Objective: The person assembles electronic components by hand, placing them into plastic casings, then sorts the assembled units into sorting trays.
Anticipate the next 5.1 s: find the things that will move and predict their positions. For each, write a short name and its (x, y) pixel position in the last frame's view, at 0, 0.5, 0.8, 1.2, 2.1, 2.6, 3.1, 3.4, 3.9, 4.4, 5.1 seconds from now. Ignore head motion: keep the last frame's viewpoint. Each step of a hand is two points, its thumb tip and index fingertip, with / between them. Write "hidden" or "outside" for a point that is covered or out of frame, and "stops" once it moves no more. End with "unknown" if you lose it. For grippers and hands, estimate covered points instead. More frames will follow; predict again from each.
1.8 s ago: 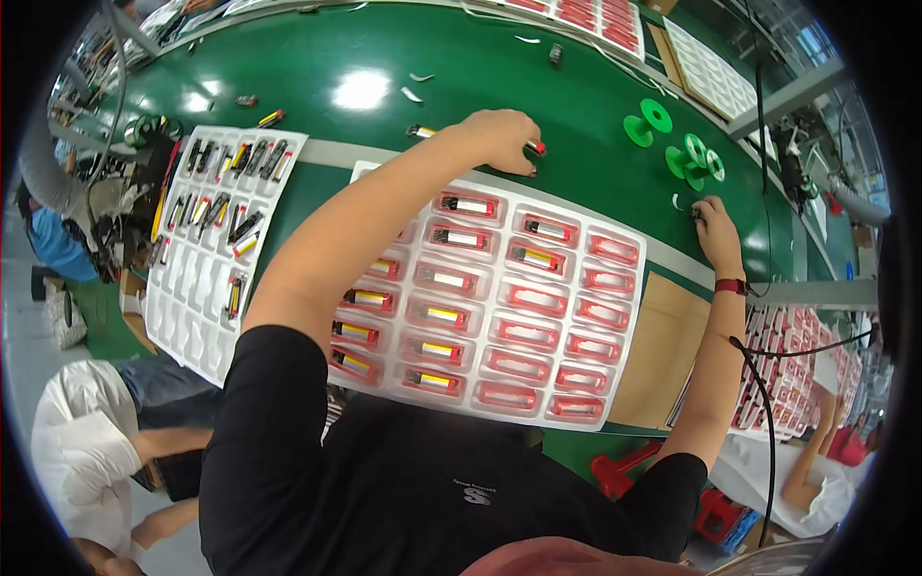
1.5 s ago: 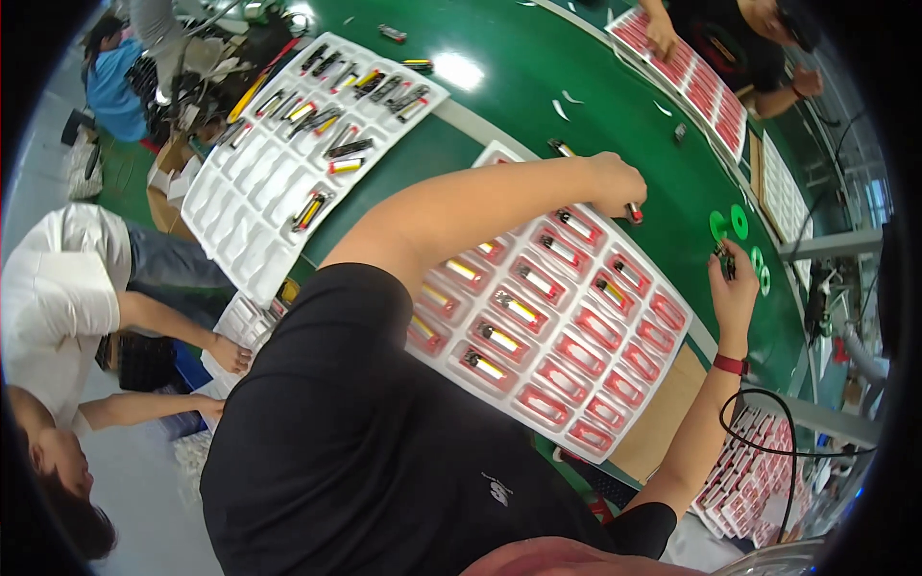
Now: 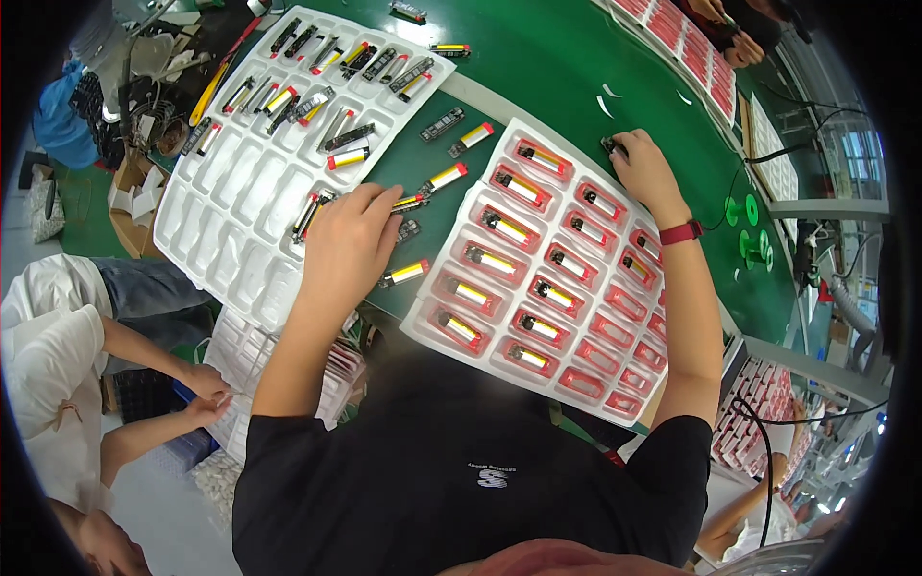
yellow and silver battery module: (405, 204) (381, 205) (257, 196) (263, 182) hidden hidden hidden hidden hidden hidden hidden
yellow and silver battery module: (612, 147) (496, 136) (415, 186) (290, 194) (745, 229) (728, 240) (693, 240) (692, 234) (698, 253) (681, 241) (678, 232)
red plastic casing: (625, 304) (625, 304) hidden hidden (632, 303) (670, 220) (691, 235) (692, 231) (669, 246) (680, 240) (687, 232)
left hand: (391, 217)/(395, 193) (371, 219)/(371, 204) (255, 211)/(252, 196) (259, 197)/(254, 185) (615, 305)/(616, 296) (663, 204)/(664, 196) (679, 204)/(689, 218) (676, 203)/(686, 214) (664, 271)/(675, 229) (657, 254)/(683, 220) (671, 238)/(684, 216)
right hand: (619, 152)/(619, 137) (507, 147)/(497, 129) (442, 187)/(424, 174) (320, 195)/(301, 177) (747, 245)/(747, 217) (738, 252)/(736, 231) (704, 251)/(706, 234) (704, 247)/(706, 233) (718, 258)/(718, 245) (698, 248)/(699, 236) (687, 246)/(702, 231)

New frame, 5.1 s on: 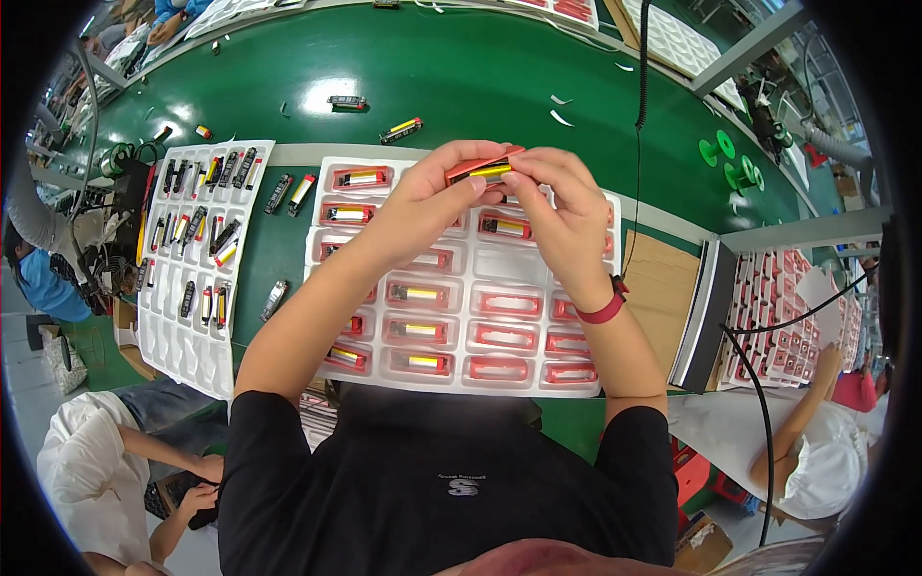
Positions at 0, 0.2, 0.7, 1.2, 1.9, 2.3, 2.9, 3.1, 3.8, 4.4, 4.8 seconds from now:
yellow and silver battery module: (484, 171) (488, 178) (495, 225) (500, 262) stops
yellow and silver battery module: (401, 131) (401, 131) (401, 131) (401, 131) (495, 139) (546, 189) (513, 205) (492, 204) (468, 193) hidden hidden
red plastic casing: (483, 166) (488, 174) (506, 170) (499, 263) (507, 263) stops
red plastic casing: (506, 302) (506, 302) (506, 302) (506, 302) (520, 300) (460, 187) (468, 195) (470, 198) (469, 189) (469, 194) (481, 216)
left hand: (484, 182)/(501, 149) (482, 183)/(497, 155) (486, 186)/(499, 146) (495, 322)/(500, 315) (507, 300)/(525, 290) (455, 195)/(469, 170) (470, 224)/(481, 175) (472, 231)/(482, 171) (464, 198)/(477, 163) (446, 201)/(466, 173) (461, 232)/(475, 212)
right hand: (516, 178)/(520, 152) (514, 177)/(517, 142) (535, 175)/(530, 150) (532, 256)/(528, 246) (498, 149)/(489, 135) (534, 190)/(526, 165) (523, 213)/(513, 190) (517, 211)/(507, 190) (502, 195)/(498, 167) (503, 207)/(497, 180) (519, 236)/(514, 222)

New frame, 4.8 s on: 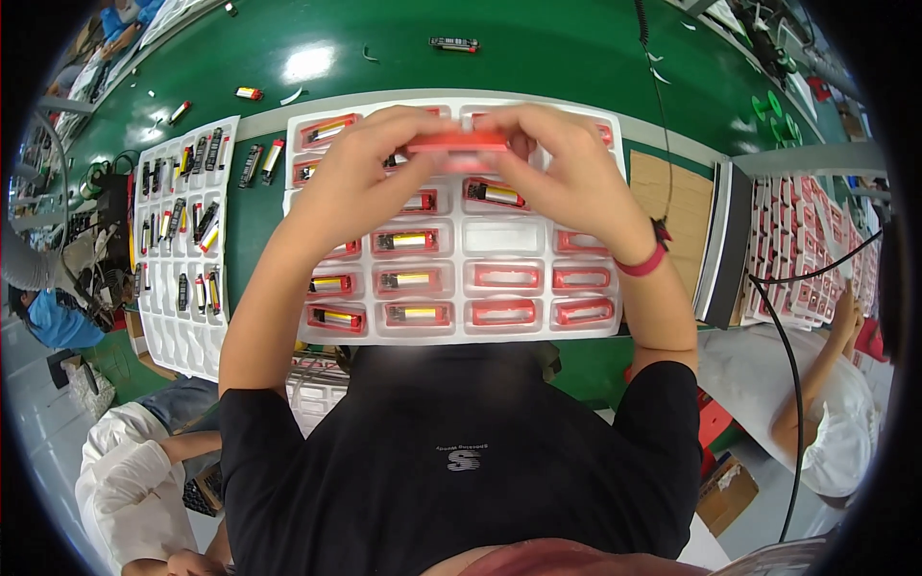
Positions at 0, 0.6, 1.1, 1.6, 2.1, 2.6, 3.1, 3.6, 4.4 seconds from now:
yellow and silver battery module: (454, 45) (479, 44) (486, 92) (474, 133) (454, 117) (450, 121) (429, 134) (434, 132) (425, 137)
red plastic casing: (457, 144) (499, 240) stops
red plastic casing: (504, 275) (524, 277) (425, 179) (436, 184) (430, 176) (430, 180) (424, 161) (433, 142) (440, 142)
left hand: (435, 163)/(448, 140) (493, 285)/(512, 264) (406, 131)/(411, 135) (450, 166)/(450, 123) (430, 145)/(433, 107) (417, 136)/(426, 109) (377, 110)/(402, 113) (406, 148)/(437, 109) (408, 168)/(444, 106)
right hand: (502, 160)/(495, 145) (493, 56)/(493, 41) (502, 76)/(484, 87) (497, 111)/(468, 120) (484, 118)/(461, 103) (485, 119)/(466, 104) (480, 128)/(466, 117) (492, 122)/(479, 108) (469, 131)/(472, 112)

